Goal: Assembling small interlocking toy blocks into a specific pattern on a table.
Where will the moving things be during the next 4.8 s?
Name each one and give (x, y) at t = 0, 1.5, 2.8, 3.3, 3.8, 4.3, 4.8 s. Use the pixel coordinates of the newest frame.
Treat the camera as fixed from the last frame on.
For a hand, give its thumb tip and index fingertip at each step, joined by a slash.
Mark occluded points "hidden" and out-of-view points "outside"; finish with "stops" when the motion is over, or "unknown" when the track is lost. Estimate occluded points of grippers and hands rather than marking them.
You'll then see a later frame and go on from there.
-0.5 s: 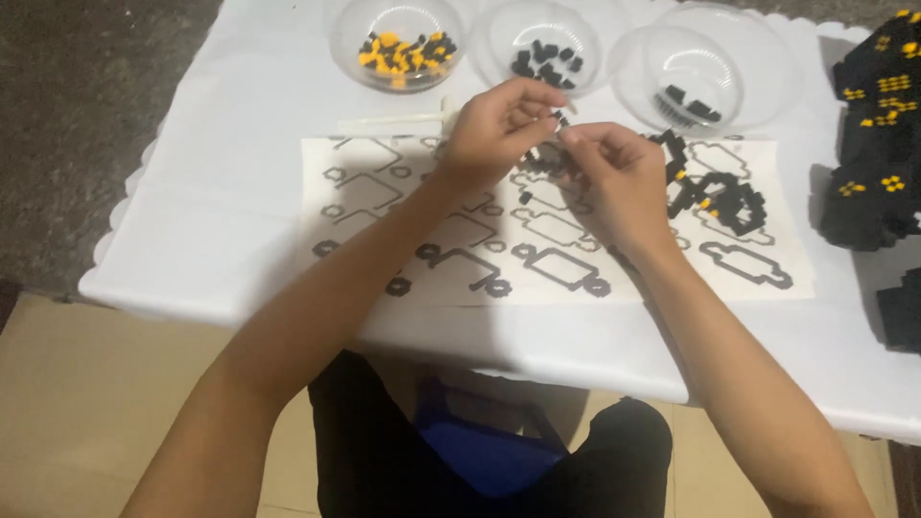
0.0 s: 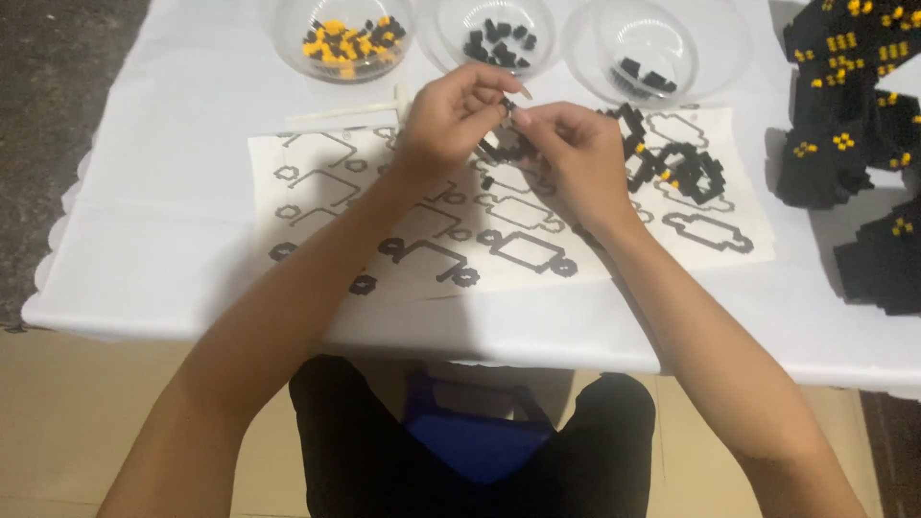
small black block piece: (511, 111) (531, 111) (531, 107) (526, 108) (519, 116) stops
left hand: (497, 109)/(520, 93) (514, 116)/(515, 95) (496, 117)/(498, 116) (506, 113)/(494, 96) (507, 117)/(510, 102) (505, 120)/(510, 104) (508, 125)/(516, 114)
right hand: (517, 113)/(511, 129) (524, 116)/(524, 126) (536, 115)/(526, 101) (533, 119)/(528, 103) (524, 127)/(530, 106) (527, 135)/(549, 110) (525, 126)/(542, 112)

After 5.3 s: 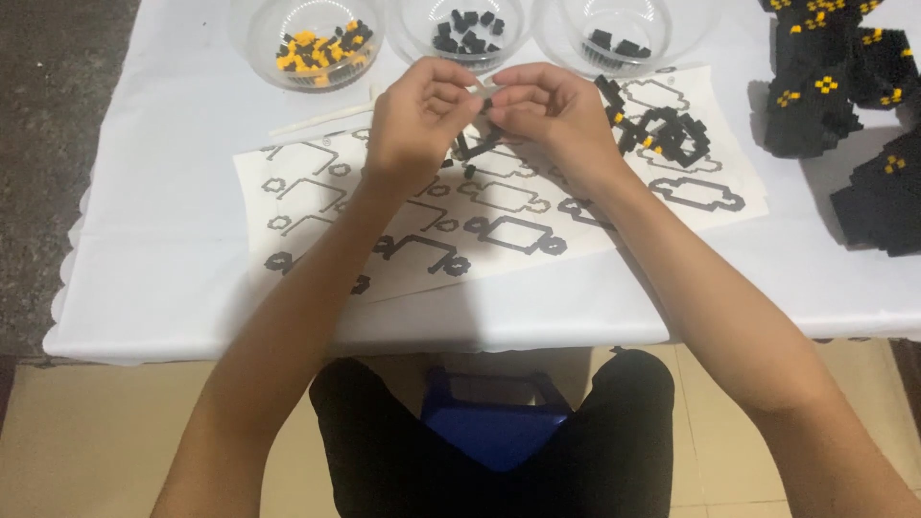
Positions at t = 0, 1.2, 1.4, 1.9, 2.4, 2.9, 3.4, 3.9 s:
left hand: (477, 102)/(473, 88) (481, 105)/(471, 97) (485, 103)/(487, 91) (478, 104)/(496, 96) (456, 98)/(468, 85) (477, 98)/(481, 71) (473, 99)/(479, 81) (400, 25)/(404, 21)
right hand: (493, 118)/(493, 86) (496, 115)/(516, 98) (497, 110)/(512, 90) (492, 111)/(515, 105) (495, 104)/(511, 97) (499, 98)/(510, 69) (486, 116)/(496, 74) (494, 98)/(503, 82)

